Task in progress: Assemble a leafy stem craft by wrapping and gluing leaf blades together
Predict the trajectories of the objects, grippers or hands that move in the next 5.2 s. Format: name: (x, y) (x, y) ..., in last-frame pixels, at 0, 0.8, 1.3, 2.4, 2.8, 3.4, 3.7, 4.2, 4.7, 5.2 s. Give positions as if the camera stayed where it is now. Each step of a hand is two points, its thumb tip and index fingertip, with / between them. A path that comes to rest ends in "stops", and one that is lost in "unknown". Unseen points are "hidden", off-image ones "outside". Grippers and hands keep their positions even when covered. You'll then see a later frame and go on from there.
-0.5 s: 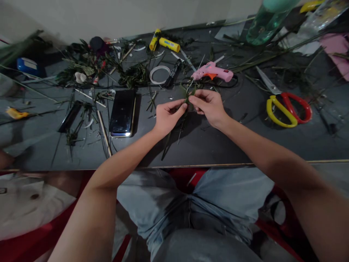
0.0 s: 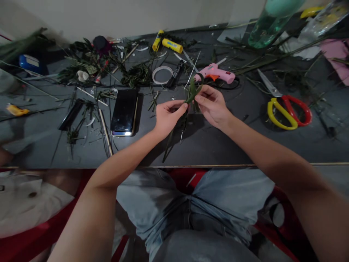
green leafy stem craft: (188, 107) (190, 114) (190, 113) (189, 112) (185, 111) (175, 103) (184, 106) (188, 110) (188, 109) (185, 108)
left hand: (190, 103)/(188, 103) (194, 112)/(190, 114) (191, 113)/(190, 112) (188, 111)/(190, 110) (186, 106)/(189, 107) (174, 90)/(177, 90) (185, 99)/(186, 96) (190, 107)/(193, 103) (188, 110)/(192, 105) (188, 103)/(188, 95)
right hand: (190, 95)/(196, 92) (205, 85)/(209, 74) (206, 85)/(208, 81) (206, 82)/(211, 78) (191, 94)/(195, 92) (196, 123)/(201, 121) (192, 98)/(193, 94) (188, 102)/(192, 98) (186, 102)/(189, 102) (185, 104)/(194, 107)

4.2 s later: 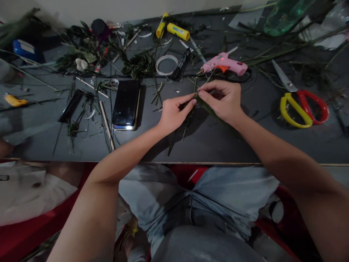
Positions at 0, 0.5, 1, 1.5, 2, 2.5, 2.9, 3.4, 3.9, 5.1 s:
left hand: (197, 100)/(200, 96) (194, 104)/(199, 98) (195, 95)/(195, 87) (194, 97)/(196, 84) (196, 100)/(198, 87) (194, 96)/(195, 90) (193, 91)/(194, 86) (190, 91)/(190, 90) (190, 92)/(192, 90) (196, 96)/(195, 100)
right hand: (195, 94)/(200, 90) (193, 94)/(197, 95) (192, 97)/(201, 101) (196, 95)/(198, 89) (197, 91)/(196, 95) (191, 96)/(199, 99) (191, 100)/(196, 103) (191, 102)/(200, 105) (194, 99)/(201, 102) (191, 99)/(195, 98)

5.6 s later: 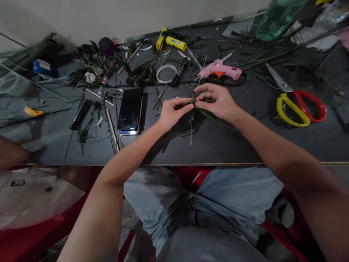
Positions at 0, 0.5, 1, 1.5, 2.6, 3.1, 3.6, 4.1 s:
left hand: (195, 106)/(194, 100) (193, 102)/(192, 101) (195, 108)/(194, 100) (197, 100)/(189, 107) (198, 109)/(197, 109) (193, 106)/(194, 102) (195, 108)/(195, 104) (199, 110)/(198, 114)
right hand: (193, 107)/(194, 93) (194, 104)/(192, 97) (194, 110)/(192, 110) (189, 113)/(195, 116) (200, 96)/(201, 96) (195, 113)/(192, 110) (195, 106)/(194, 105) (192, 108)/(194, 105)

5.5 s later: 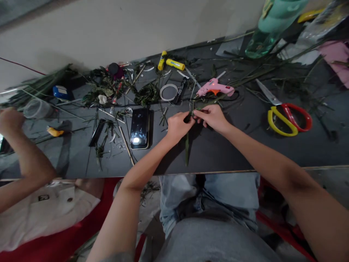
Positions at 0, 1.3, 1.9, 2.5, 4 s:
left hand: (191, 118)/(192, 120) (199, 120)/(198, 118) (198, 122)/(197, 118) (197, 123)/(196, 123) (199, 128)/(199, 123)
right hand: (191, 113)/(196, 118) (196, 116)/(193, 116) (200, 108)/(205, 105) (197, 120)/(190, 119) (210, 101)/(205, 106)

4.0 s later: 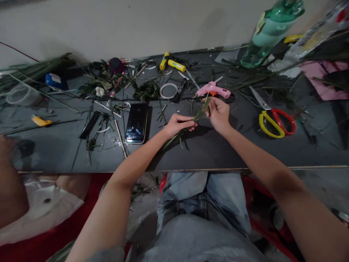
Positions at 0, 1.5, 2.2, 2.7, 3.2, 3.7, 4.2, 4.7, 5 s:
green leafy stem craft: (191, 122) (193, 116) (197, 118) (196, 118) (194, 116) (196, 116) (192, 112) (193, 117) (194, 117)
left hand: (197, 123)/(197, 120) (193, 117)/(195, 115) (192, 123)/(191, 126) (192, 122)/(193, 121) (189, 122)/(190, 119) (192, 119)/(196, 116) (195, 107)/(194, 105) (198, 114)/(196, 110) (199, 115)/(197, 111)
right hand: (209, 98)/(203, 104) (199, 107)/(200, 104) (210, 102)/(220, 90) (211, 101)/(220, 88) (210, 102)/(219, 90) (208, 109)/(204, 100) (198, 121)/(197, 115) (195, 117)/(197, 114) (196, 116)/(199, 117)

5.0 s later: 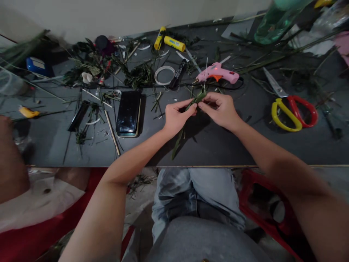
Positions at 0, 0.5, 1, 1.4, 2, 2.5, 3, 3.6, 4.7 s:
right hand: (195, 105)/(199, 107) (198, 98)/(199, 95) (198, 101)/(192, 101) (192, 107)/(196, 107) (197, 98)/(197, 100) (198, 99)/(196, 100) (191, 108)/(198, 109) (192, 109)/(197, 109) (193, 104)/(193, 102)

